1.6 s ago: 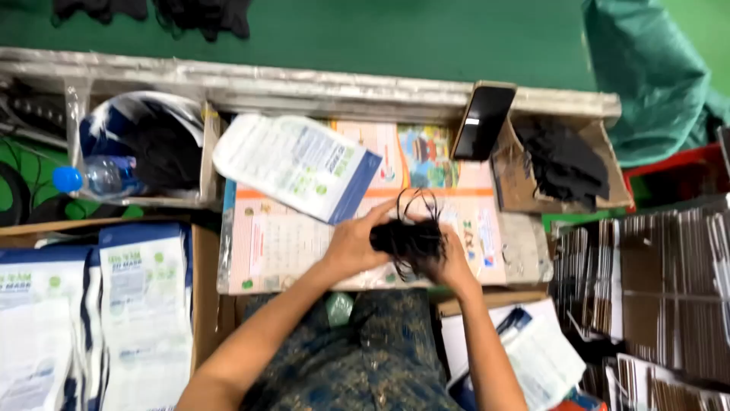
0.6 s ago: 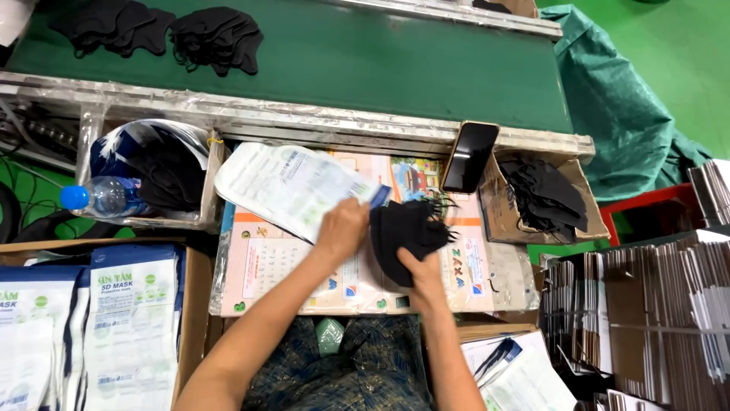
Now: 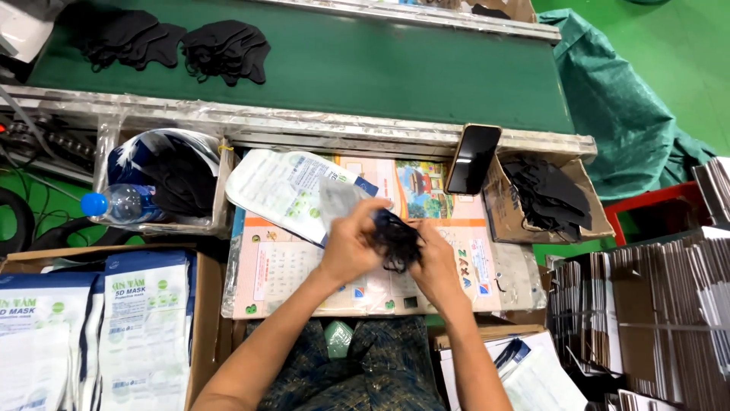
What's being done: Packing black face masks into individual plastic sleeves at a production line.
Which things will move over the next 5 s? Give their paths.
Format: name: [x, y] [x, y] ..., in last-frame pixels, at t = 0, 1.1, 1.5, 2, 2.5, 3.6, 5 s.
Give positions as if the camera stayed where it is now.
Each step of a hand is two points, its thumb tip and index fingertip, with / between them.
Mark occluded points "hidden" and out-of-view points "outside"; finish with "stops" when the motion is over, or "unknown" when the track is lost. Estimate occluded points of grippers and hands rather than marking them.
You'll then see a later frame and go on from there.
white and blue plastic sleeve: [346, 208] [394, 222] [391, 212] [401, 168] [477, 78] stops
stack of black face masks: [226, 50] [226, 50] [226, 50] [226, 50] [326, 51] [406, 215] [420, 266]
left hand: [391, 239]/[389, 205] [406, 216]/[405, 208] [394, 201]/[392, 192] [342, 83]/[335, 59] [337, 72]/[331, 53] [402, 263]/[397, 216] [407, 282]/[413, 261]
right hand: [405, 247]/[402, 225] [421, 215]/[426, 213] [406, 200]/[410, 190] [449, 145]/[454, 142] [470, 141]/[482, 121] [424, 230]/[434, 209] [406, 289]/[403, 271]

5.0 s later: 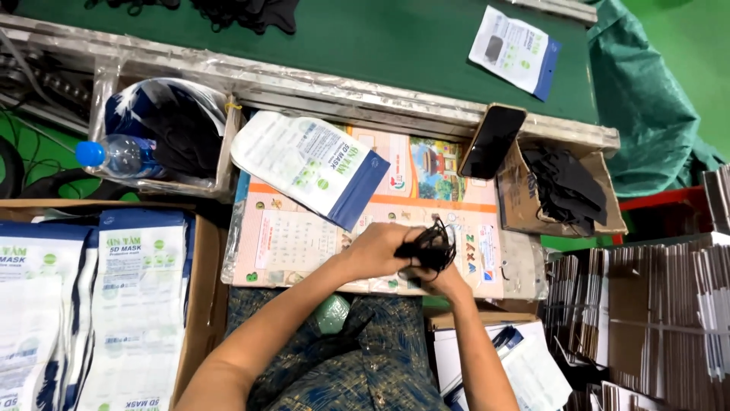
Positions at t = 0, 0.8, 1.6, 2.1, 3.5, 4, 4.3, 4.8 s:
stack of black face masks: [427, 249] [413, 202] [443, 214] hidden hidden hidden hidden hidden
white and blue plastic sleeve: [322, 169] [328, 171] [401, 243] [416, 240] [456, 34] stops
stack of black face masks: hidden outside outside outside outside outside [319, 69] [421, 203]
left hand: [414, 264]/[422, 244] [372, 195]/[378, 193] [422, 273]/[423, 220] [426, 244]/[418, 217] [312, 45]/outside [294, 10]/outside [368, 119]/[381, 106] [330, 175]/[343, 172]
right hand: [408, 271]/[406, 253] [399, 214]/[409, 193] [440, 247]/[442, 240] [450, 233]/[445, 218] [477, 87]/[508, 63] [435, 158]/[438, 142] [426, 118]/[435, 74] [459, 190]/[474, 167]

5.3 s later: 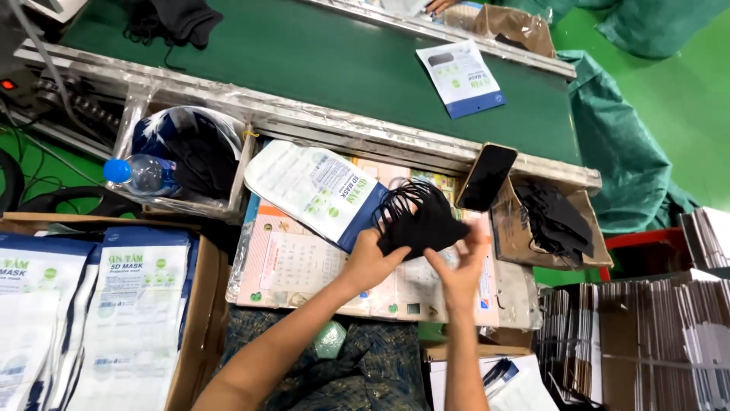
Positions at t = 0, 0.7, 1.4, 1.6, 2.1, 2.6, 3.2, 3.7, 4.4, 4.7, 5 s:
stack of black face masks: [420, 219] [428, 253] [446, 239] [433, 245] [380, 258] hidden hidden hidden hidden hidden hidden
white and blue plastic sleeve: [325, 194] [325, 194] [323, 188] [322, 189] [348, 204] [420, 240] [425, 240] [422, 249] [401, 261] [408, 264] [418, 272]
single black face mask: hidden hidden hidden hidden hidden hidden hidden hidden [123, 260] [156, 179] [220, 149]
left hand: [408, 249]/[404, 230] [418, 284]/[421, 231] [378, 204]/[372, 196] [362, 203]/[360, 203] [393, 214]/[389, 176] [354, 131]/[342, 109] [276, 83]/[269, 78] [268, 10]/[259, 13] [50, 238]/[53, 236] [102, 157]/[100, 158] [221, 148]/[222, 130]
right hand: [427, 251]/[471, 222] [402, 277]/[420, 247] [428, 247]/[440, 234] [424, 251]/[436, 232] [400, 238]/[413, 216] [448, 249]/[450, 245] [443, 264]/[447, 256] [438, 274]/[443, 266] [424, 286]/[425, 279] [430, 291]/[430, 277] [441, 298]/[440, 285]

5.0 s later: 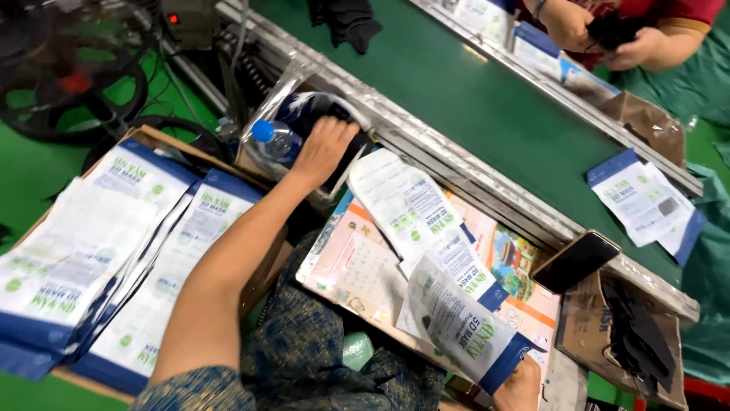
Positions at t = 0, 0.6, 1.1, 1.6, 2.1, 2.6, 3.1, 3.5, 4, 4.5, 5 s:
white and blue plastic sleeve: [465, 324] [440, 302] [470, 318] [472, 284] [560, 172] [585, 163] stops
stack of black face masks: [344, 19] [344, 19] [344, 19] [344, 19] [344, 19] [431, 65] [517, 288] [588, 324] [521, 330] [497, 359] [547, 341]
white and blue plastic sleeve: [462, 268] [462, 268] [462, 268] [462, 268] [462, 268] [462, 268] [462, 268] [462, 268] [462, 268] [462, 268] [437, 260]
left hand: [347, 142]/[355, 127] [444, 321]/[477, 238] [493, 325]/[503, 304] [495, 273]/[491, 274] [465, 131]/[463, 69] [426, 77]/[425, 75] [475, 253]/[482, 231] [480, 310]/[487, 286] [495, 348]/[512, 308] [451, 344]/[456, 338] [476, 290]/[471, 286]
right hand: [484, 361]/[488, 347] [473, 324]/[470, 311] [502, 332]/[502, 314] [519, 309]/[527, 303] [602, 220]/[609, 206] [533, 262]/[545, 248] [523, 292]/[532, 264] [576, 338]/[593, 330] [484, 348]/[530, 323] [520, 339]/[528, 307] [513, 344]/[531, 332]

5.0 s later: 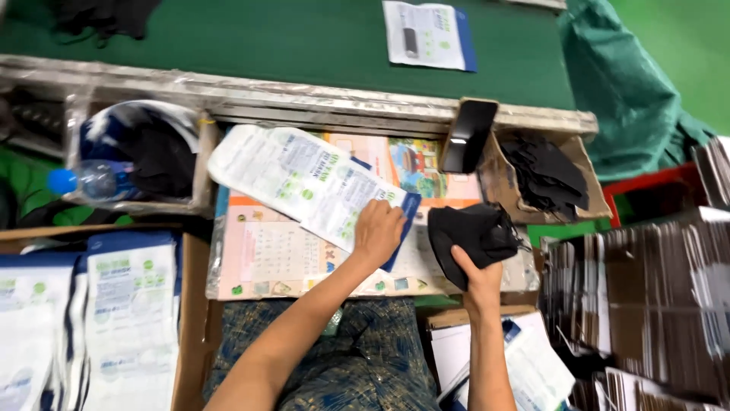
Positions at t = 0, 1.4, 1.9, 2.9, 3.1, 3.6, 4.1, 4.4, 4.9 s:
white and blue plastic sleeve: [356, 212] [397, 244] [393, 254] [397, 277] [388, 280] [376, 258] [410, 244] [408, 240] [373, 161]
left hand: [405, 221]/[398, 219] [416, 234]/[412, 206] [402, 261]/[413, 225] [410, 265]/[407, 243] [416, 260]/[415, 240] [413, 233]/[409, 220] [409, 234]/[406, 226] [399, 220]/[403, 223] [330, 136]/[285, 82]
right hand: [455, 252]/[469, 231] [442, 238]/[436, 229] [426, 264]/[425, 250] [433, 265]/[426, 257] [429, 266]/[425, 262] [430, 234]/[433, 230] [418, 237]/[431, 236] [424, 236]/[433, 235] [444, 166]/[440, 170]

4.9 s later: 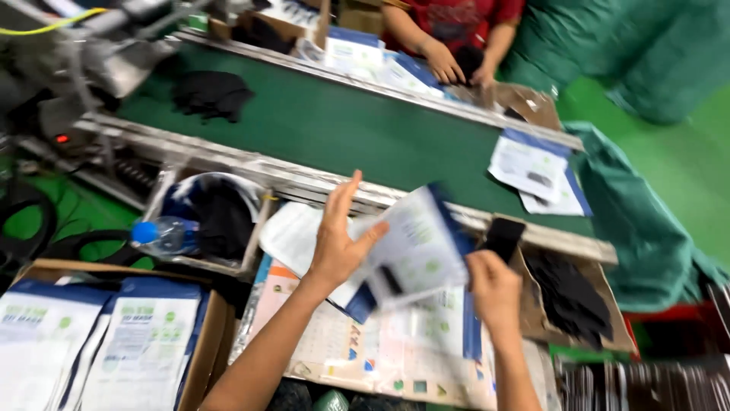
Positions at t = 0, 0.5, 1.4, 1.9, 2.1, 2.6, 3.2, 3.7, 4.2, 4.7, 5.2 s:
white and blue plastic sleeve: [415, 248] [514, 155] stops
white and blue plastic sleeve: [433, 322] [423, 293] [354, 258] [358, 253] [358, 253] [358, 253] [358, 253] [358, 253] [358, 253] [360, 247] [369, 259]
stack of black face masks: [211, 95] [211, 95] [211, 95] [211, 95] [211, 95] [332, 121] [516, 340] [442, 303] [433, 349] [458, 325] [449, 311]
left hand: [383, 221]/[356, 174] [405, 328]/[400, 295] [338, 261]/[335, 236] [346, 155]/[340, 132] [335, 148]/[323, 107] [326, 131]/[329, 116] [367, 263]/[374, 252] [428, 326]/[426, 313] [423, 348]/[425, 324] [408, 272]/[408, 269] [394, 283]/[397, 279]
right hand: [471, 259]/[466, 262] [422, 288]/[434, 258] [333, 255]/[357, 228] [398, 299]/[395, 286] [428, 314]/[428, 306] [416, 299]/[423, 286] [486, 298]/[491, 284] [472, 327]/[537, 307] [425, 348]/[452, 303] [441, 339]/[434, 327] [430, 321]/[442, 295]

